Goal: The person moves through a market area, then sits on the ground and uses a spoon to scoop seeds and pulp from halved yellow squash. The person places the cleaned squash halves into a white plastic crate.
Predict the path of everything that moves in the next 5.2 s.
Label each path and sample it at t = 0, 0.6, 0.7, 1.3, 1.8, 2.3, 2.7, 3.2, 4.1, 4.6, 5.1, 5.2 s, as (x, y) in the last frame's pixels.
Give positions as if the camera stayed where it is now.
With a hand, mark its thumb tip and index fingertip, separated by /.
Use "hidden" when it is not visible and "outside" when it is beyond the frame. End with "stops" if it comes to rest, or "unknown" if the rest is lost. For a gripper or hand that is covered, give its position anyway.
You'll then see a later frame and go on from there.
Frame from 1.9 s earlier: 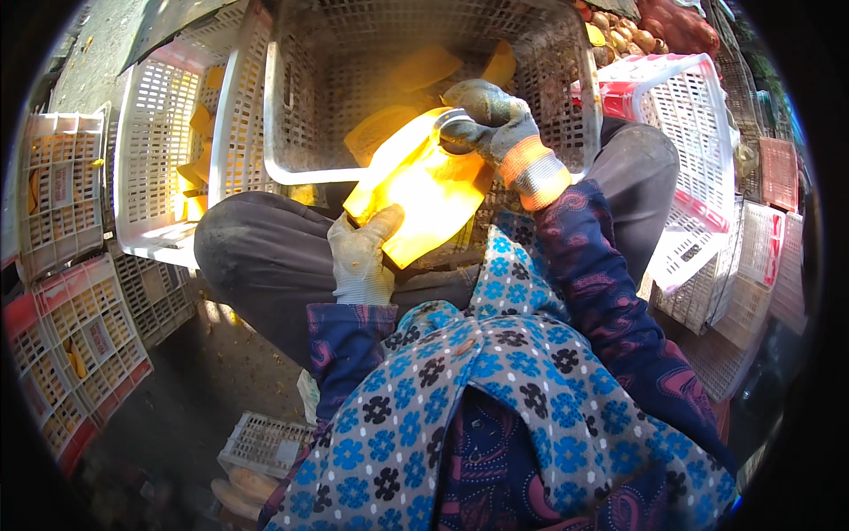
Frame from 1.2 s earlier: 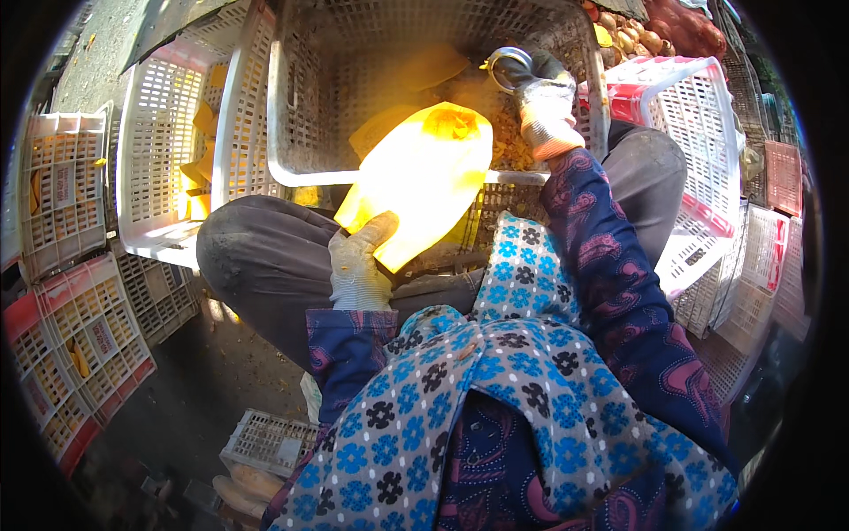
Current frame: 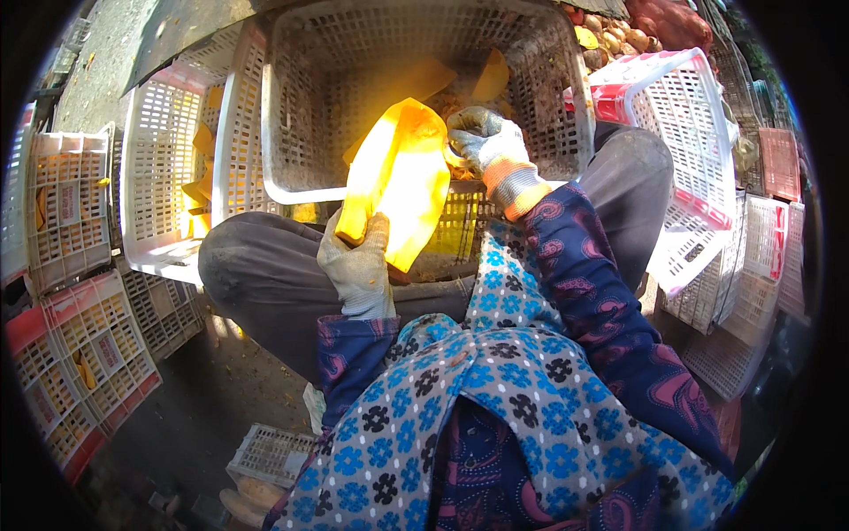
large yellow squash half: (397, 182) (395, 181) (397, 181) (397, 182) (400, 182) (398, 180) (401, 178) (407, 179) (406, 173) (417, 170) stops
round metal scraper: (458, 139) (453, 124) (441, 120) (425, 115) (437, 120) (435, 121) (432, 127) (445, 141) (453, 132) (445, 106) (440, 104) (436, 107)
left hand: (380, 217)/(360, 200) (380, 215)/(361, 201) (384, 216)/(365, 201) (392, 213)/(368, 191) (388, 214)/(368, 193) (385, 210)/(367, 190) (389, 204)/(369, 184) (394, 201)/(372, 181) (391, 201)/(372, 180) (409, 201)/(380, 178) (403, 198)/(382, 174) (404, 200)/(385, 174)
right hand: (453, 139)/(452, 125) (446, 135)/(452, 122) (439, 128)/(445, 113) (429, 134)/(429, 124) (439, 127)/(441, 120) (438, 132)/(438, 128) (444, 124)/(436, 114) (442, 133)/(442, 121) (449, 144)/(446, 141) (438, 106)/(442, 118) (435, 113)/(439, 114) (430, 118)/(433, 117)

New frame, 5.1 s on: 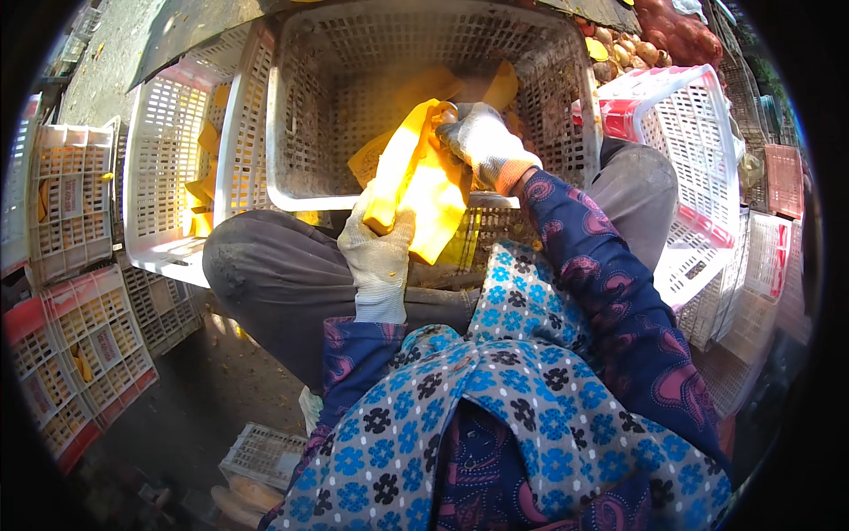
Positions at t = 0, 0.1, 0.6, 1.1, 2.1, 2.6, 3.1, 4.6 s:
large yellow squash half: (418, 178) (419, 177) (406, 177) (402, 172) (411, 177) (408, 177) (406, 178) (393, 202)
round metal scraper: (444, 115) (440, 119) (423, 141) (405, 168) (437, 128) (430, 175) (432, 154) (435, 139)
left hand: (403, 211)/(382, 186) (404, 213)/(386, 186) (398, 207)/(382, 190) (392, 203)/(378, 196) (402, 204)/(384, 190) (395, 210)/(373, 187) (397, 206)/(375, 183) (360, 156)/(364, 148)
right hand: (439, 125)/(443, 126) (433, 130)/(437, 129) (428, 151)/(430, 150) (420, 180)/(417, 173) (448, 130)/(450, 121) (433, 190)/(429, 172) (437, 150)/(433, 143) (431, 152)/(424, 136)

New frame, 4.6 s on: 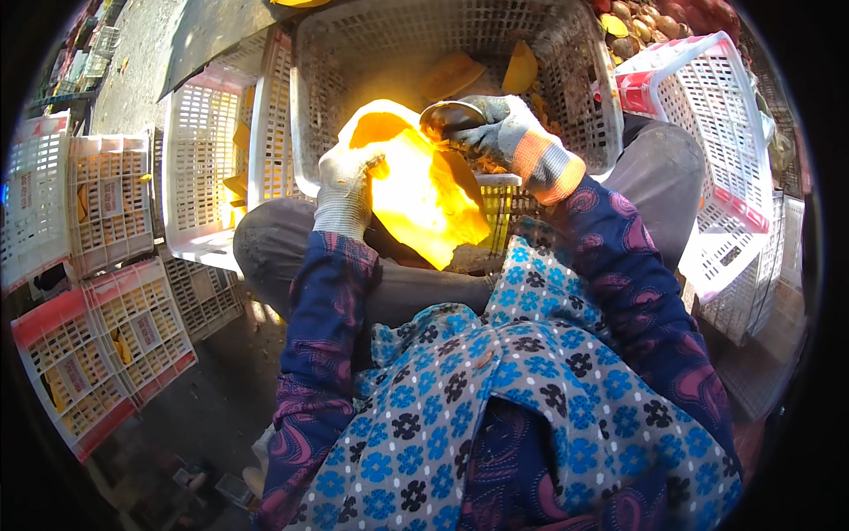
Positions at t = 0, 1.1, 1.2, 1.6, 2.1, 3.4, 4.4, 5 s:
large yellow squash half: (414, 183) (409, 177) (408, 176) (434, 171) (427, 176) (282, 135) hidden (243, 204)
round metal scraper: (450, 121) (437, 149) (428, 166) (479, 107) (530, 83) (514, 89) (586, 109) (592, 99)
smaller yellow squash half: (451, 76) (451, 76) (451, 76) (451, 76) (451, 76) (451, 76) (450, 81) (476, 86)
left hand: (379, 141)/(384, 135) (382, 206)/(379, 183) (390, 213)/(385, 184) (393, 217)/(388, 183) (381, 227)/(375, 199) (253, 229)/(244, 218) (435, 90)/(418, 75) (480, 96)/(468, 96)
right hand: (446, 133)/(440, 119) (429, 156)/(426, 130) (431, 165)/(428, 143) (478, 108)/(482, 92) (525, 75)/(531, 68) (509, 79)/(512, 66) (587, 99)/(588, 88) (602, 85)/(586, 90)

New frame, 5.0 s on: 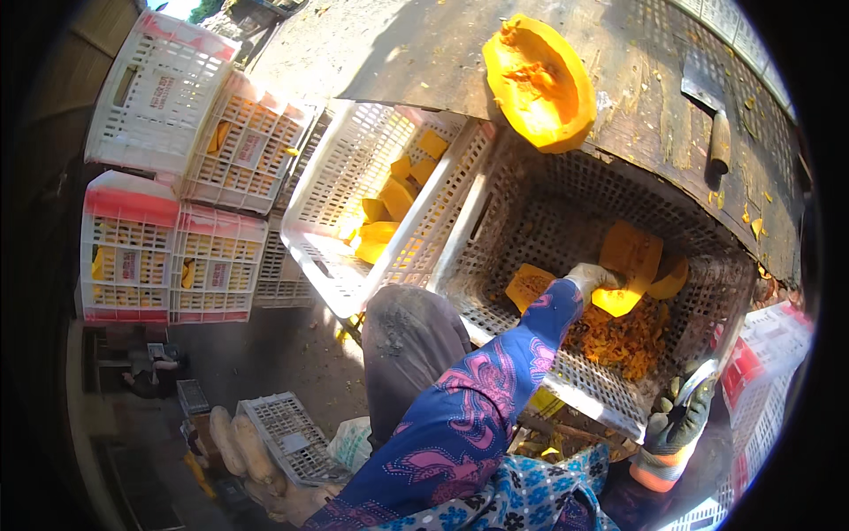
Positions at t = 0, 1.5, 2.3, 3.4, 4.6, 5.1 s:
round metal scraper: (695, 382) (574, 359) (539, 394) (592, 332) (585, 366) (601, 336)
smaller yellow squash half: (626, 267) (529, 400) (521, 381) (545, 362) (534, 410) (548, 355)
left hand: (623, 282)/(615, 269) (508, 350)/(570, 344) (513, 331)/(563, 338) (531, 335)/(547, 312) (535, 347)/(579, 354) (537, 360)/(545, 324)
right hand: (709, 383)/(699, 366) (563, 361)/(576, 334) (520, 409)/(527, 391) (579, 329)/(588, 320) (581, 369)/(581, 347) (586, 334)/(591, 324)

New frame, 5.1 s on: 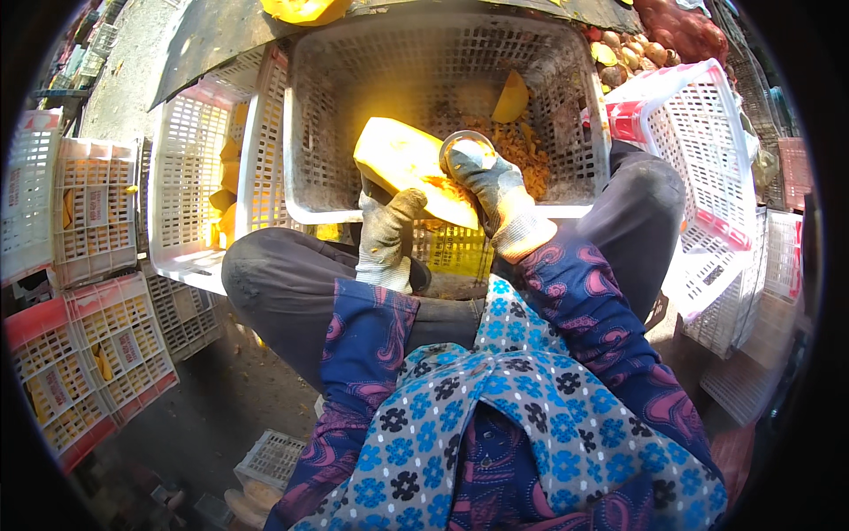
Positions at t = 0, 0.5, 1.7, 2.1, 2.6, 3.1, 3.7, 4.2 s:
round metal scraper: (466, 151) (435, 149) (427, 216) (458, 252) (492, 270) (495, 290) (482, 265) (518, 304)
smaller yellow squash half: (414, 170) (415, 194) (447, 272) (473, 302) (484, 301) (482, 313) (484, 317) (484, 302)
left hand: (412, 189)/(402, 163) (389, 192)/(401, 160) (401, 223)/(438, 189) (443, 262)/(475, 223) (452, 254)/(487, 229) (454, 255)/(490, 236) (458, 246)/(478, 226) (462, 247)/(491, 238)
right hand: (448, 154)/(451, 151) (426, 151)/(432, 141) (423, 231)/(414, 212) (451, 267)/(442, 244) (496, 282)/(482, 253) (485, 298)/(477, 274) (473, 280)/(466, 250) (511, 317)/(501, 290)

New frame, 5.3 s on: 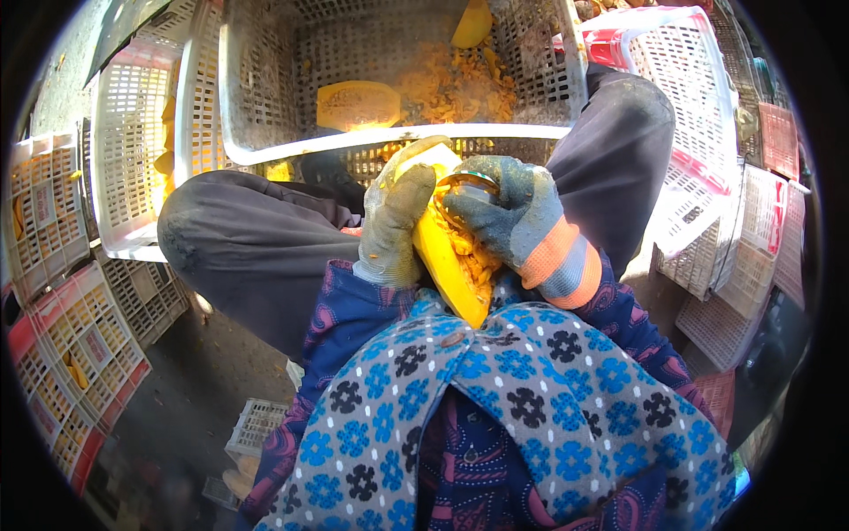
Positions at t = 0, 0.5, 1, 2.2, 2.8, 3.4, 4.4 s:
round metal scraper: (467, 187) (465, 230) (490, 167) (443, 101) (435, 80) (436, 101) (436, 101)
smaller yellow squash half: (452, 242) (449, 250) (435, 243) (387, 102) (407, 125) (334, 110) (336, 105)
left hand: (419, 169)/(442, 141) (417, 175)/(442, 146) (399, 207)/(416, 168) (362, 123)/(340, 90) (399, 144)/(389, 118) (331, 146)/(322, 127) (336, 136)/(325, 125)
right hand: (454, 202)/(447, 180) (449, 250)/(443, 231) (483, 183)/(477, 158) (462, 68)/(441, 72) (420, 98)/(425, 71) (550, 36)/(549, 24) (609, 194)/(610, 187)

